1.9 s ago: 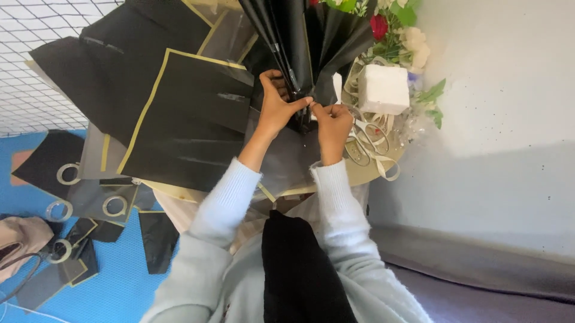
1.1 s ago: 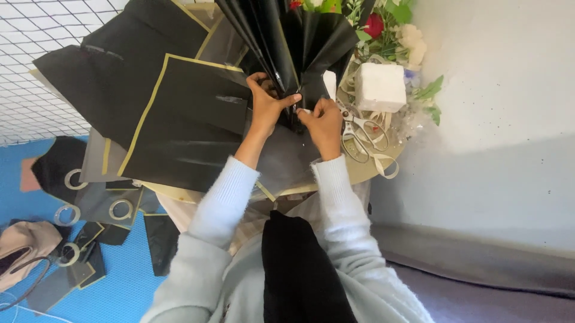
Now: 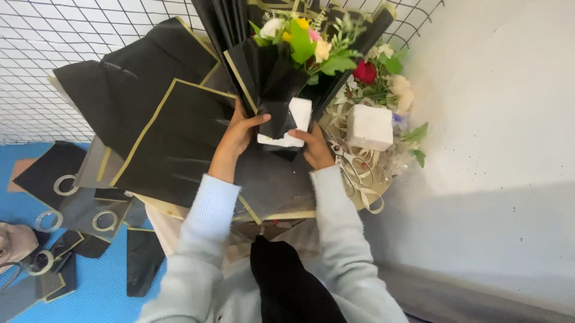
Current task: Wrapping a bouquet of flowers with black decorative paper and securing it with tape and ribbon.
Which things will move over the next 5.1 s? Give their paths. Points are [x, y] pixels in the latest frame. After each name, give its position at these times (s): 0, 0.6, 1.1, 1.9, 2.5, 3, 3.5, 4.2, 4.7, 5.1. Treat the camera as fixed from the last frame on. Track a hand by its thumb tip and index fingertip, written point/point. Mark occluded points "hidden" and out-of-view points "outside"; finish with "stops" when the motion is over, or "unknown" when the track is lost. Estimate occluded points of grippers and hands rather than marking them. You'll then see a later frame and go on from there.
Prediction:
flower bouquet wrapped in black paper: [289, 61] [306, 71] [306, 57] [299, 26] [303, 43] [317, 56] stops
silver scissors: [345, 159] [345, 159] [345, 159] [345, 159] [345, 159] [345, 159] [342, 154] [356, 152] [350, 151] [346, 147]
roll of clear tape: hidden hidden hidden hidden [326, 154] [326, 154] [327, 158] [342, 137] [336, 135] [330, 132]
left hand: [278, 116]/[242, 89] [267, 130]/[250, 88] [278, 110]/[250, 84] [269, 109]/[254, 91] [264, 113]/[258, 94] [293, 122]/[295, 114] [320, 153]/[317, 143] [336, 140]/[338, 122] [332, 138]/[333, 132] [324, 139]/[333, 122]
right hand: [289, 133]/[297, 114] [287, 147]/[295, 117] [284, 133]/[300, 105] [286, 81]/[315, 65] [308, 85]/[323, 64] [356, 132]/[354, 119] [335, 174]/[351, 160] [314, 146]/[353, 139] [307, 148]/[346, 140] [303, 151]/[323, 139]

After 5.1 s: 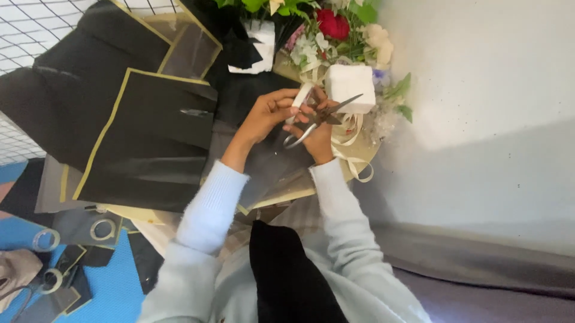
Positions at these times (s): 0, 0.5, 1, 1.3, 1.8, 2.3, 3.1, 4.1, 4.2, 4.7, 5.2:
silver scissors: [322, 117] [327, 119] [323, 121] [321, 127] [322, 123] [312, 132] [316, 128] [318, 127] [318, 127] [317, 128] [335, 120]
roll of clear tape: [303, 103] [306, 103] [307, 101] [305, 106] [308, 103] [300, 109] [305, 106] [307, 105] [307, 105] [306, 105] [290, 116]
left hand: [298, 111]/[304, 91] [296, 120]/[305, 100] [297, 119]/[304, 111] [297, 114]/[300, 114] [296, 120]/[303, 118] [291, 114]/[296, 109] [296, 117]/[300, 121] [298, 111]/[301, 115] [297, 112]/[299, 116] [299, 108]/[299, 116] [287, 100]/[290, 105]
right hand: [280, 128]/[300, 112] [285, 123]/[311, 100] [282, 125]/[302, 120] [280, 130]/[315, 95] [288, 129]/[300, 123] [280, 121]/[310, 118] [283, 120]/[319, 112] [284, 117]/[321, 113] [285, 119]/[321, 114] [282, 119]/[319, 114] [307, 117]/[329, 112]

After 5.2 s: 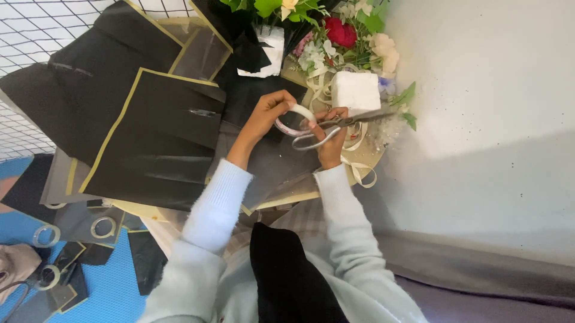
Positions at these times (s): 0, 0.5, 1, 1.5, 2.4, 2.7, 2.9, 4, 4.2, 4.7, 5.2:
silver scissors: [341, 124] [346, 125] [354, 112] [329, 104] [320, 105] [333, 103] [330, 108] [337, 94] [340, 97] [334, 98] [338, 93]
roll of clear tape: [295, 119] [304, 110] [305, 111] [299, 112] [303, 117] [301, 115] [302, 115] [305, 142] [302, 146] [296, 151] [294, 150]
left hand: [292, 104]/[295, 109] [316, 140]/[308, 84] [311, 137]/[307, 86] [306, 136]/[303, 93] [305, 142]/[306, 101] [304, 140]/[302, 96] [306, 140]/[303, 98] [315, 132]/[316, 128] [313, 132]/[319, 119] [312, 139]/[319, 112] [309, 144]/[317, 93]
right hand: [311, 122]/[333, 118] [312, 120]/[332, 119] [352, 118]/[349, 88] [310, 109]/[319, 95] [315, 112]/[318, 98] [314, 103]/[329, 97] [313, 108]/[324, 105] [323, 84]/[330, 85] [324, 84]/[333, 88] [321, 82]/[329, 85] [315, 87]/[330, 86]

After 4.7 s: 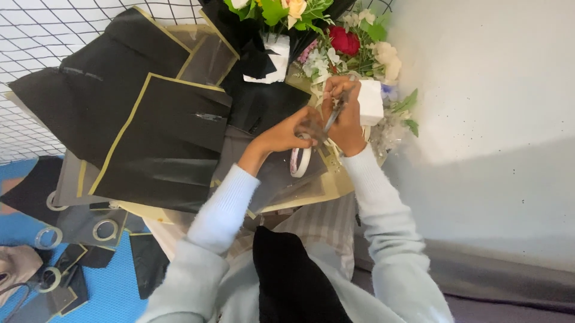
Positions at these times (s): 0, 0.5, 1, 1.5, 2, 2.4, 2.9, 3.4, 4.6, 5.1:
silver scissors: [340, 106] [343, 101] [361, 116] [344, 131] [345, 132] [346, 130] [332, 139] [327, 138] [341, 131] [327, 139]
roll of clear tape: [300, 157] [298, 155] [299, 151] [299, 154] [302, 151] [301, 148] [304, 141] [302, 149] stops
left hand: [316, 145]/[324, 119] [313, 150]/[322, 100] [312, 143]/[317, 92] [310, 145]/[321, 97] [312, 130]/[318, 101] [309, 127]/[304, 76] [312, 121]/[305, 77] [309, 113]/[291, 71] [307, 124]/[298, 68] [303, 121]/[284, 60]
right hand: [327, 90]/[335, 93] [321, 95]/[336, 94] [343, 129]/[347, 105] [346, 152]/[338, 133] [347, 154]/[340, 134] [346, 157]/[349, 129] [329, 163]/[340, 135] [323, 159]/[335, 137] [340, 158]/[344, 129] [325, 166]/[333, 133]

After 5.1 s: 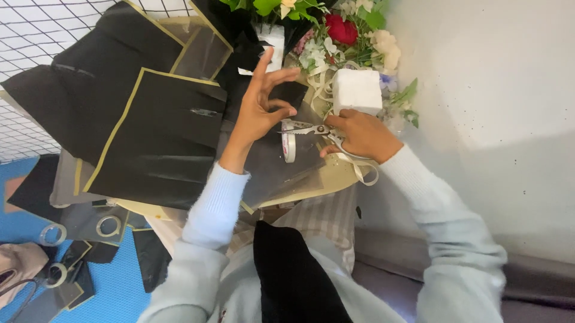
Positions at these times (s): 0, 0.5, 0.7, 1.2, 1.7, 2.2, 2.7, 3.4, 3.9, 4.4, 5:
silver scissors: [322, 130] [319, 128] [321, 125] [323, 114] [290, 114] [276, 113] stops
roll of clear tape: [288, 141] [285, 141] [285, 137] [288, 121] [260, 118] stops
left hand: [295, 113]/[271, 50] [298, 115]/[278, 53] [291, 108]/[265, 48] [265, 97]/[242, 41] [260, 94]/[245, 45] [260, 93]/[257, 50] [184, 73]/[190, 42] [190, 75]/[198, 42] [228, 85]/[232, 48] [191, 78]/[203, 48] [203, 76]/[219, 48]
right hand: [321, 158]/[328, 124] [322, 155]/[329, 126] [326, 153]/[333, 125] [316, 134]/[329, 116] [303, 125]/[308, 109] [292, 86]/[291, 86] [254, 141]/[259, 144] [250, 135]/[267, 144] [282, 106]/[282, 110] [242, 155]/[248, 157] [243, 154]/[269, 159]

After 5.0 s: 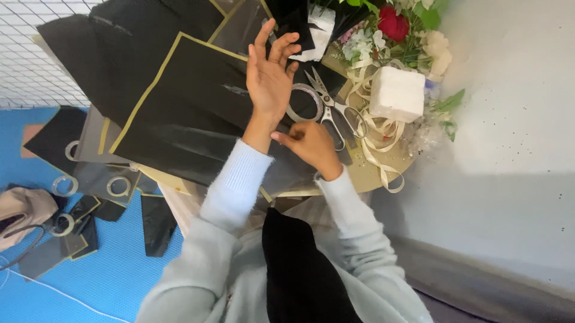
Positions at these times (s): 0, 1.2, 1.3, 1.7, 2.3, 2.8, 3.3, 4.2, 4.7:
roll of clear tape: [305, 102] [305, 102] [305, 102] [305, 102] [305, 102] [304, 98] [357, 78] [359, 77] [364, 73]
left hand: [251, 50]/[273, 22] [253, 44]/[293, 36] [254, 44]/[293, 36] [257, 45]/[295, 39] [240, 42]/[277, 32] [263, 44]/[282, 46] [350, 74]/[349, 73] [348, 80]/[351, 83] [348, 85]/[362, 74]
right hand: [273, 138]/[296, 148] [271, 147]/[275, 154] [269, 145]/[276, 153] [265, 144]/[279, 156] [300, 122]/[309, 110] [294, 122]/[304, 72] [321, 97]/[369, 52] [326, 87]/[355, 62] [324, 91]/[376, 52]

